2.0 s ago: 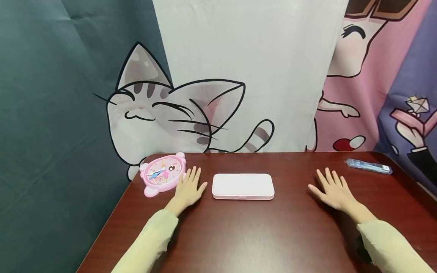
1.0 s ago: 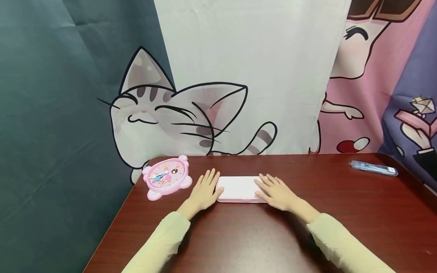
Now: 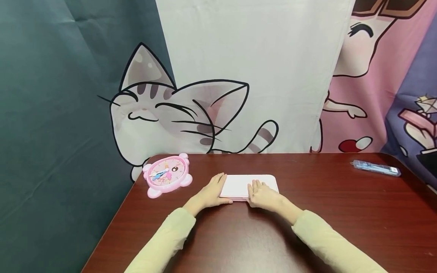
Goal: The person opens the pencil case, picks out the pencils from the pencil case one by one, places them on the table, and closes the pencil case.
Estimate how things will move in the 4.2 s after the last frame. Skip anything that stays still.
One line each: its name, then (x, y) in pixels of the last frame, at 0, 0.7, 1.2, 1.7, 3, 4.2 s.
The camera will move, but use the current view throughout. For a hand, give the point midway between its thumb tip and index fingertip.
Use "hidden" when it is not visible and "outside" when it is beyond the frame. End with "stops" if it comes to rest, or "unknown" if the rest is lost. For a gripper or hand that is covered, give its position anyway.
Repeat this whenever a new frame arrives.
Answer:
teal striped pencil: hidden hidden hidden (246, 185) (308, 178) (308, 179)
left hand: (229, 189) (223, 180) (223, 174) (223, 182) (223, 183) unknown
right hand: (250, 191) (276, 171) (269, 185) (266, 189) (328, 181) (291, 179)

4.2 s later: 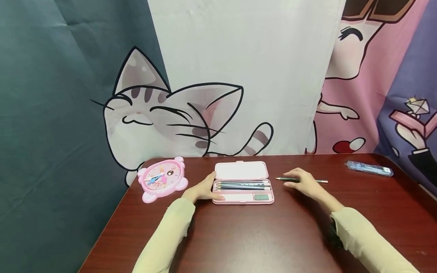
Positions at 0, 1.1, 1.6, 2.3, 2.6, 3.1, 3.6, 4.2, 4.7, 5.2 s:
blue striped pencil: hidden (242, 182) (271, 177) (297, 180) (300, 182) (299, 182) (302, 183) stops
blue striped pencil: hidden hidden hidden hidden hidden hidden hidden (241, 186) (241, 181) (269, 178)
right hand: (286, 181) (266, 185) (291, 180) (321, 184) (322, 186) (318, 184) (276, 187) (256, 192) (261, 187) (284, 180)

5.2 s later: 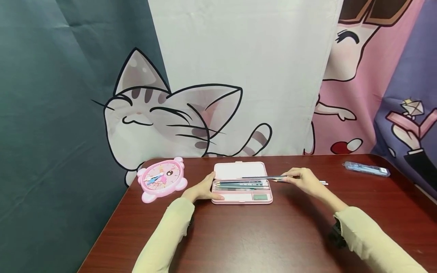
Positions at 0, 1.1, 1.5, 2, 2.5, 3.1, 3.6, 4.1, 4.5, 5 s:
blue striped pencil: (267, 177) (300, 183) stops
teal striped pencil: hidden hidden hidden hidden (240, 185) (251, 183) (272, 177) (295, 179) (299, 185) (301, 187)
right hand: (282, 180) (320, 188) (320, 187) (281, 185) (256, 190) (264, 185) (289, 178) (315, 181) (319, 189) (313, 187)

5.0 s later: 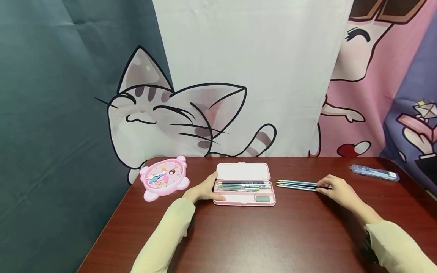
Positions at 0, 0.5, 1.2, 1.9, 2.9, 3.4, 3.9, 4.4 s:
blue striped pencil: hidden hidden (241, 186) (244, 188) (298, 185) (304, 192) stops
right hand: (317, 190) (269, 188) (261, 187) (261, 187) (322, 187) (327, 197) (313, 189) (268, 186)

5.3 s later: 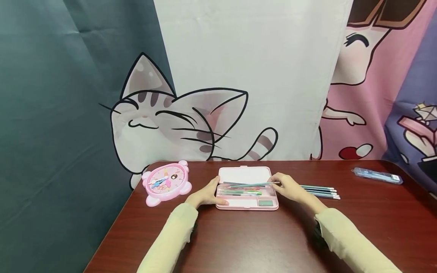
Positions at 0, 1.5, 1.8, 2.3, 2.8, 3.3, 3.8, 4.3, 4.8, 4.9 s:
teal striped pencil: (252, 185) (308, 197) stops
blue striped pencil: hidden (244, 184) (244, 184) (244, 184) (244, 187) (249, 187) (279, 183) (300, 187) (309, 198) (309, 198)
right hand: (270, 186) (330, 203) (321, 197) (269, 187) (260, 190) (266, 186) (296, 185) (324, 190) (331, 203) (330, 203)

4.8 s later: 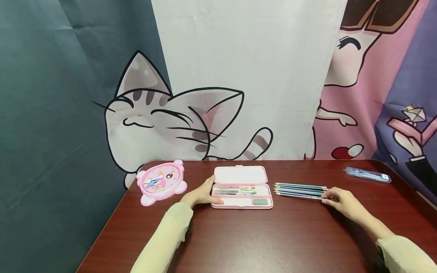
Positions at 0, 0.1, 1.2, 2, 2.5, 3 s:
right hand: (324, 201) (323, 201) (271, 167) unknown

